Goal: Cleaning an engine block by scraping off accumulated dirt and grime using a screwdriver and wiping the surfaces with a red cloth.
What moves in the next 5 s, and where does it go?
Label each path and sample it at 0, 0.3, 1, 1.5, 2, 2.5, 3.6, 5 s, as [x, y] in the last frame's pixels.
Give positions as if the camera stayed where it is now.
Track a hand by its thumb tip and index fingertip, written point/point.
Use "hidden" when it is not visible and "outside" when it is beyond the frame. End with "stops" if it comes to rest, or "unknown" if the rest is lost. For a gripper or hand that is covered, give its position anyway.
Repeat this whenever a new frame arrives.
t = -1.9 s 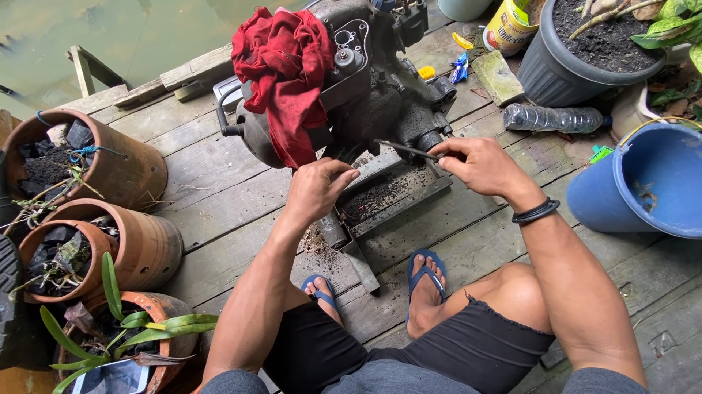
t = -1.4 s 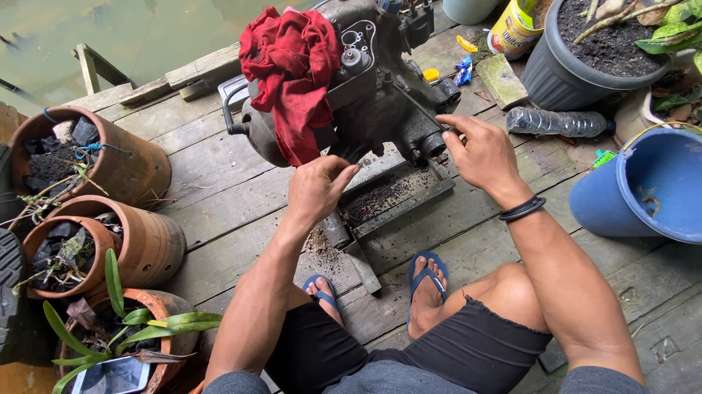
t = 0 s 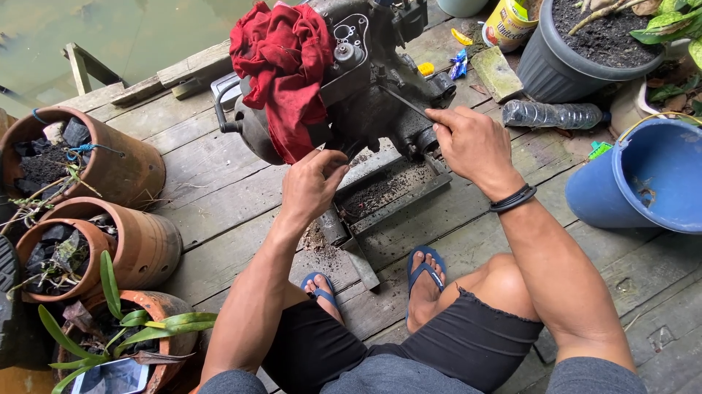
orange-handled screwdriver: [421, 113] [422, 108] [407, 110] [396, 119] [382, 130] [377, 133] [446, 128] [416, 143]
left hand: [347, 169]/[347, 161] [349, 168]/[348, 162] [345, 168]/[346, 161] [345, 170]/[345, 160] [343, 171]/[344, 162] [342, 173]/[339, 171] [354, 176]/[356, 170] [345, 196]/[348, 180]
right hand: [439, 125]/[429, 112] [438, 125]/[428, 114] [424, 128]/[418, 119] [412, 138]/[402, 126] [400, 142]/[391, 134] [395, 143]/[387, 138] [455, 141]/[444, 135] [423, 141]/[416, 141]

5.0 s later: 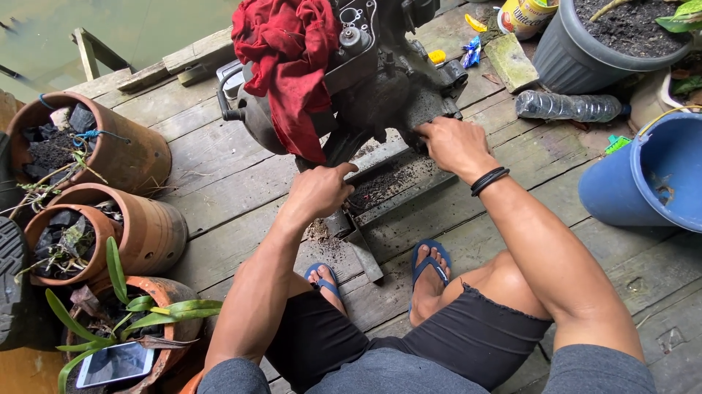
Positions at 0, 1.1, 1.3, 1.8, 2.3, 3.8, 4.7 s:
orange-handled screwdriver: [423, 136] [465, 102] [460, 100] [467, 91] [392, 168] [378, 154] [377, 163]
left hand: [349, 189]/[353, 172] [347, 197]/[345, 174] [348, 197]/[345, 175] [348, 197]/[345, 174] [337, 195]/[337, 184] [329, 197]/[328, 170] [324, 198]/[326, 176]
right hand: [430, 133]/[424, 133] [432, 116]/[421, 114] [425, 116]/[418, 116] [435, 104]/[424, 108] [407, 178]/[404, 170] [392, 167]/[388, 161] [388, 171]/[383, 167]

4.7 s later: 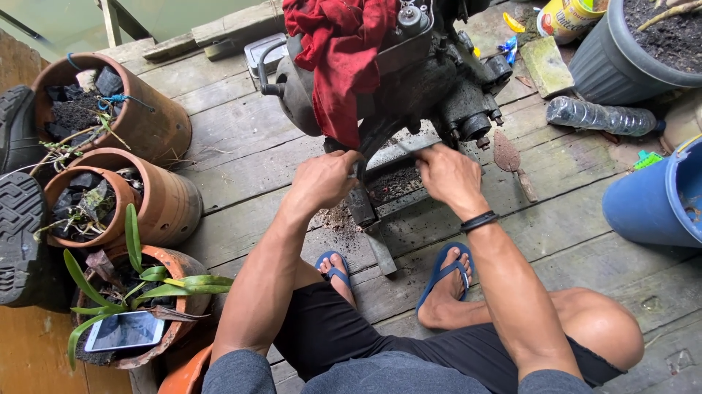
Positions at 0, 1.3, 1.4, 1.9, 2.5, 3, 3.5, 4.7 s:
orange-handled screwdriver: [411, 153] [377, 154] [374, 149] [399, 136] [426, 122] [426, 121] [429, 130] [409, 144]
left hand: [356, 183]/[359, 162] [326, 137]/[330, 131] [324, 135]/[327, 126] [311, 136]/[312, 128] [300, 140]/[304, 129] [299, 141]/[304, 130] [300, 142]/[304, 132] [343, 121]/[322, 97]
right hand: [422, 163]/[416, 159] [388, 155]/[388, 159] [381, 154]/[380, 158] [370, 146]/[369, 147] [372, 130]/[376, 134] [370, 137]/[368, 140] [371, 138]/[369, 143] [428, 149]/[428, 146]

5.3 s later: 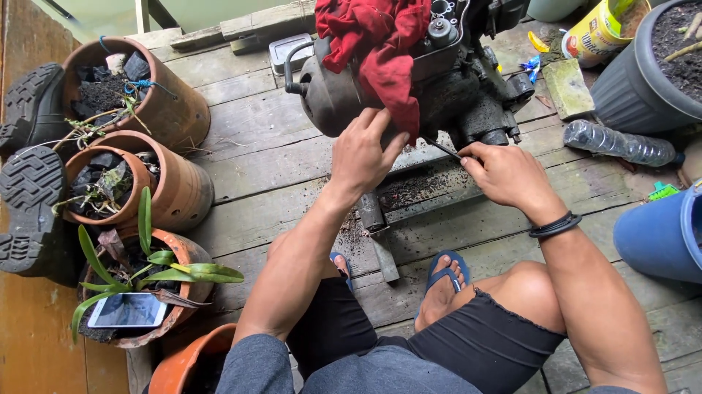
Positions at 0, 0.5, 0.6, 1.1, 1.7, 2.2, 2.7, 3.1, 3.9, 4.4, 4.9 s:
orange-handled screwdriver: [454, 154] [466, 157] [467, 159] [478, 177] [481, 173] [479, 165] [480, 168] [480, 185] [473, 189] [471, 185] [468, 183]
left hand: [405, 136]/[393, 121] [383, 137]/[372, 136] [372, 137]/[364, 131] [369, 163]/[363, 149] stops
right hand: [468, 161]/[463, 157] [481, 164]/[480, 164] [483, 166]/[482, 165] [485, 182]/[483, 175] [484, 183]/[487, 170] [495, 183]/[489, 168] [491, 187]/[491, 177] [476, 182]/[482, 175] [467, 181]/[473, 171] [465, 179]/[469, 169] [462, 174]/[465, 166]

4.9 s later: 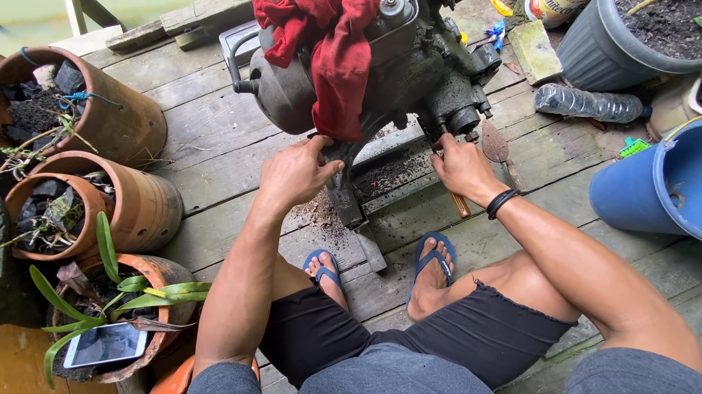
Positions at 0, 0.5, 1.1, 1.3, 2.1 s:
orange-handled screwdriver: [443, 166] [444, 163] [443, 163] [443, 162] [423, 157]
left hand: [340, 163]/[330, 143] [342, 164]/[331, 144] [342, 164]/[332, 145] [343, 165]/[332, 145] [345, 175]/[345, 158]
right hand: [435, 157]/[438, 148] [436, 156]/[438, 148] [433, 154]/[437, 146] [436, 153]/[439, 144] [419, 161]/[422, 146]

